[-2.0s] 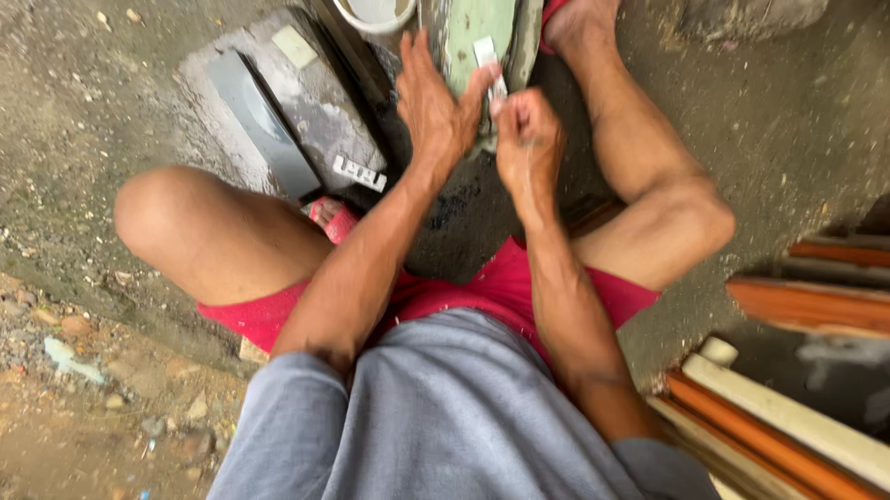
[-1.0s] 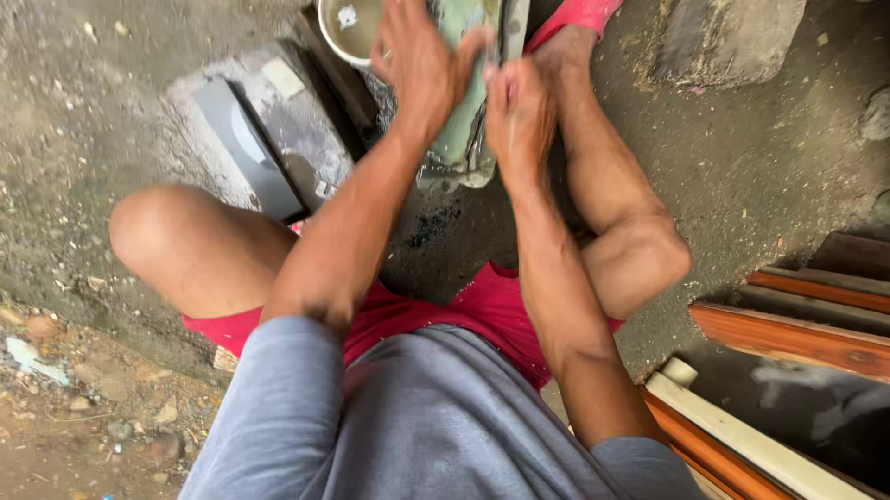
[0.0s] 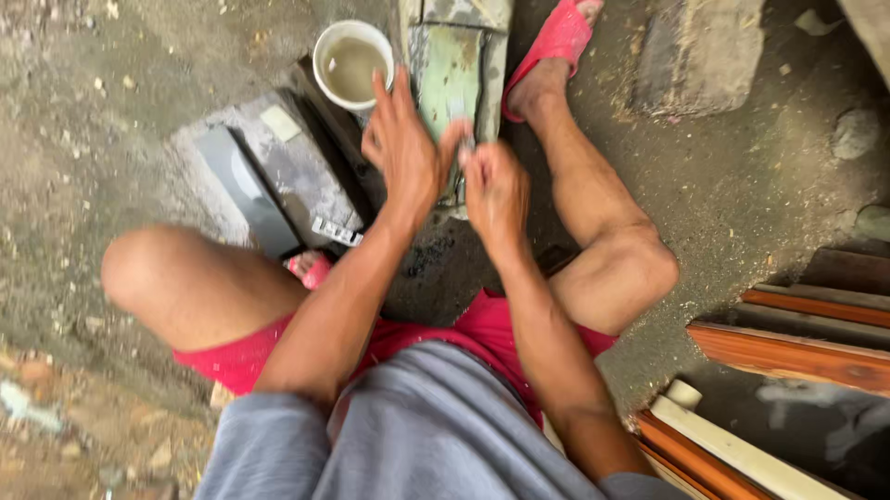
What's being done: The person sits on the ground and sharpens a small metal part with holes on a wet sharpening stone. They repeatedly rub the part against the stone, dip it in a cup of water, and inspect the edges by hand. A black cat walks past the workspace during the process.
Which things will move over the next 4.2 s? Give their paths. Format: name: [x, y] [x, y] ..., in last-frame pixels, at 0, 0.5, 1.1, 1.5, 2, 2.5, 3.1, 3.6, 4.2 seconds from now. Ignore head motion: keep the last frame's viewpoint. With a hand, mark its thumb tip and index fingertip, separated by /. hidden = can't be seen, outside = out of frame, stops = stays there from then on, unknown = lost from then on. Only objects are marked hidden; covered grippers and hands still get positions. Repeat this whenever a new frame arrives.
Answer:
small slotted metal blade: [463, 133] [450, 164] [474, 95] [471, 125] [470, 84] [472, 56] [467, 240] [450, 216] [441, 207]
left hand: [465, 127]/[393, 70] [458, 167]/[387, 124] [468, 104]/[397, 54] [468, 107]/[400, 50] [471, 75]/[407, 29] [479, 48]/[418, 5] [444, 224]/[453, 189] [415, 209]/[434, 213] [416, 186]/[421, 205]
right hand: [464, 153]/[479, 171] [459, 184]/[468, 195] [480, 122]/[489, 134] [478, 138]/[488, 155] [470, 125]/[482, 141] [476, 92]/[488, 112] [493, 247]/[489, 274] [471, 232]/[481, 241] [460, 225]/[457, 219]

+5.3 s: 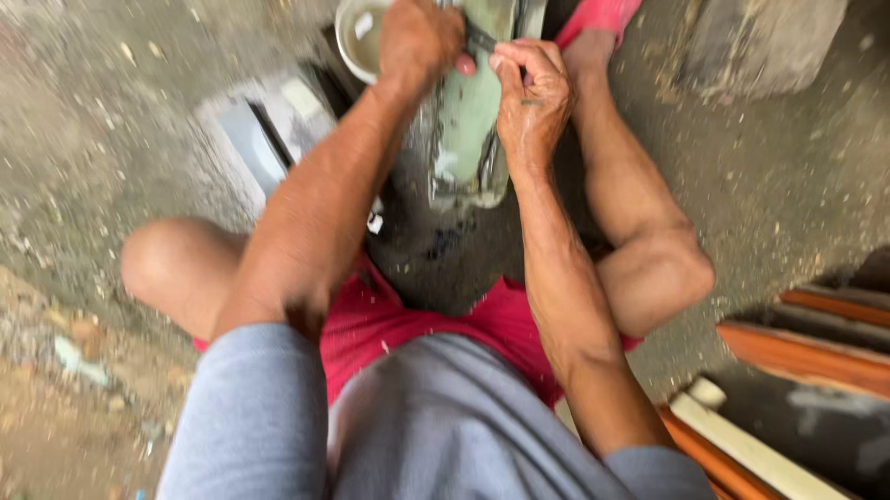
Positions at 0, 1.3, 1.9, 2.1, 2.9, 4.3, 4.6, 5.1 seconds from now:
small slotted metal blade: [480, 39] [467, 42] outside [494, 87] [392, 38] [479, 120] [484, 132] [511, 150]
left hand: [461, 77]/[442, 62] [452, 75]/[433, 74] outside/[450, 8] [453, 72]/[462, 94] [328, 48]/[341, 26] [476, 126]/[469, 108] [490, 137]/[471, 124] [506, 146]/[473, 129]
right hand: [499, 65]/[495, 68] [494, 71]/[490, 73] [499, 29]/outside [532, 106]/[508, 117] [438, 43]/[423, 61] [495, 113]/[508, 97] [501, 136]/[521, 127] [511, 165]/[539, 141]

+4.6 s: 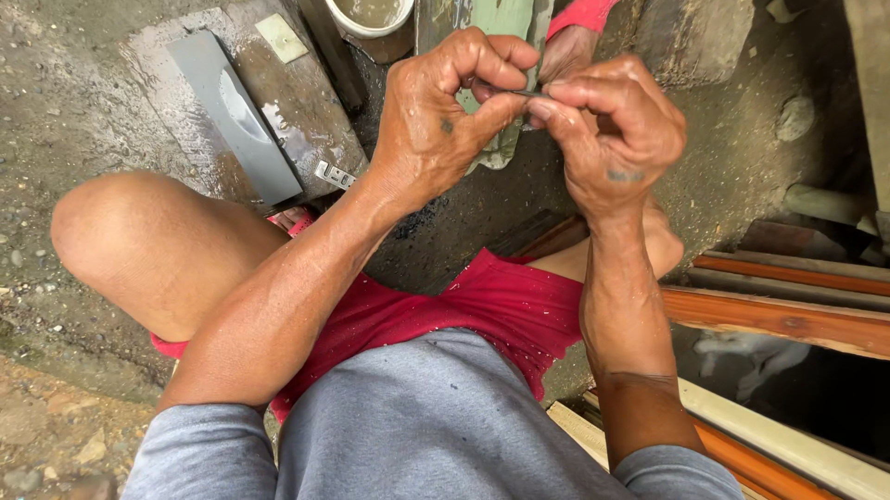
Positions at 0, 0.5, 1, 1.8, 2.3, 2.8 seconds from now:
small slotted metal blade: [520, 94] [553, 116] [550, 113] [538, 142] [532, 108] [534, 123]
left hand: [524, 101]/[511, 84] [542, 112]/[519, 89] [539, 120]/[515, 94] [513, 110]/[520, 88] [279, 87]/[242, 28] [249, 277]/[214, 245]
right hand: [537, 101]/[562, 93] [548, 133]/[585, 108] [577, 121]/[593, 119] [569, 160]/[575, 143] [542, 111]/[552, 111] [557, 111]/[572, 109]

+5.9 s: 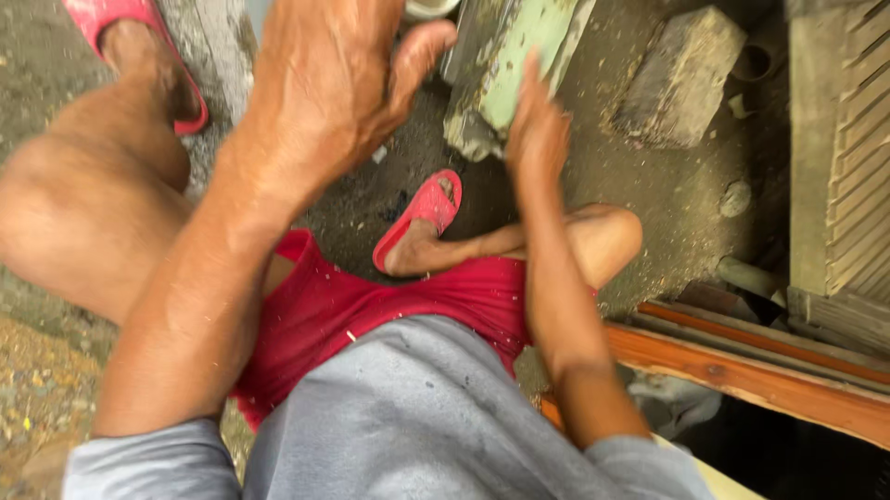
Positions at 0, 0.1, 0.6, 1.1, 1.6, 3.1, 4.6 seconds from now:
left hand: [439, 42]/outside [424, 41]/outside [451, 66]/outside [443, 79]/[445, 6] [441, 88]/[447, 10] [434, 84]/[433, 16] [464, 142]/[468, 161]
right hand: [531, 66]/[537, 45] [516, 118]/[517, 91] [558, 17]/[555, 3] [523, 83]/[519, 66] [528, 108]/[536, 72] [520, 116]/[529, 86] [498, 183]/[492, 179]

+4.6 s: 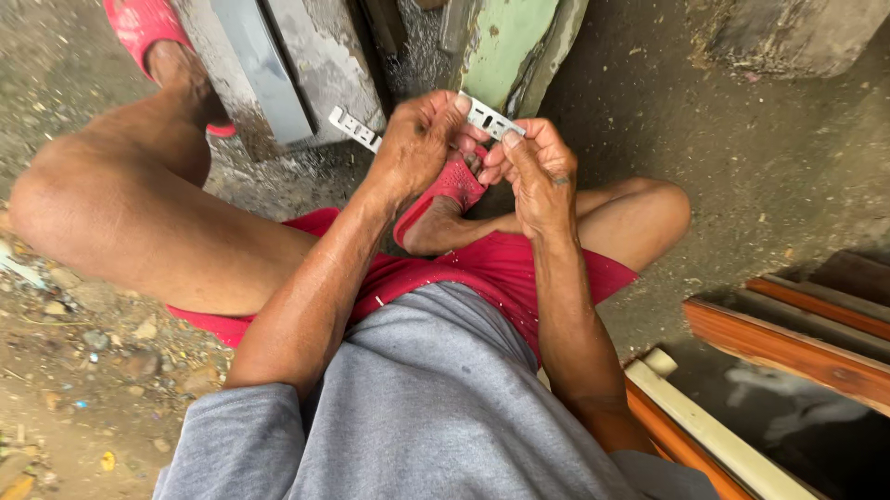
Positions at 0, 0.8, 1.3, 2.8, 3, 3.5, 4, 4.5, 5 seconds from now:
small slotted metal blade: [491, 121] [505, 10] [504, 17] [470, 64] outside [478, 48] outside [478, 88] [498, 47]
left hand: [464, 94]/[474, 114] [478, 32]/[468, 58] [474, 30]/[467, 47] [458, 34]/[442, 35] outside [461, 44]/[442, 50] outside [471, 37]/[453, 54] [468, 11]/[460, 38]
right hand: [511, 135]/[507, 132] [532, 36]/[532, 23] [540, 32]/[534, 25] [515, 71]/[507, 66] outside [518, 71]/[512, 64] [742, 101]/[763, 84] [711, 229]/[686, 220] [546, 52]/[542, 38]

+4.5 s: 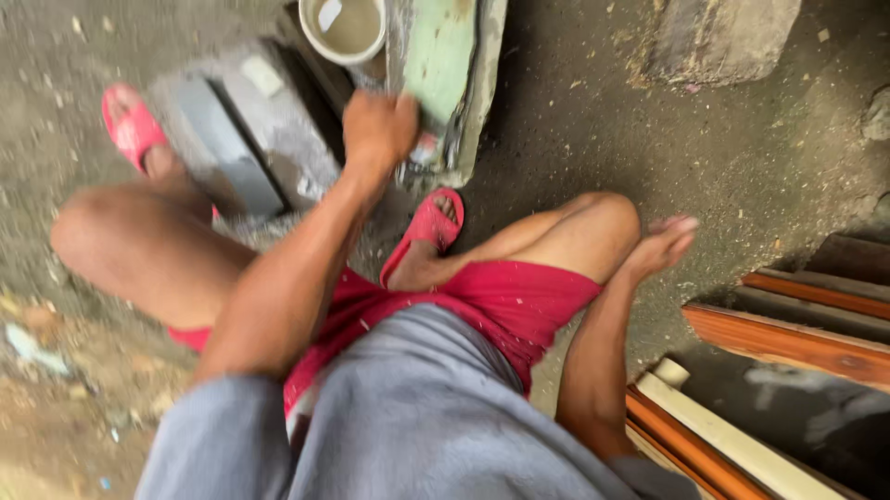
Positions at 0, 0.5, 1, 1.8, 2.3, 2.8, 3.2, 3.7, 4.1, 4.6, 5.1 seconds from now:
small slotted metal blade: [431, 128] [437, 91] [440, 68] [472, 49] [477, 107] [482, 38] [473, 42] outside [483, 20] [466, 89] [469, 89]
left hand: [415, 87]/[405, 103] [414, 67]/[415, 89] [431, 80]/[413, 78] [450, 18]/[397, 19] [481, 69]/[397, 8] [478, 61]/outside [470, 18]/outside [469, 38]/outside outside [466, 68]/[382, 6] [478, 75]/[392, 8]
right hand: [695, 225]/[671, 220] [462, 88]/[456, 78] [468, 80]/[462, 78] [496, 66]/[497, 68] [483, 126]/[486, 140] [494, 57]/[504, 76] [483, 61]/[496, 80] [479, 18]/[496, 43] [487, 47]/[502, 66] [472, 111]/[483, 127] [477, 108]/[488, 124]

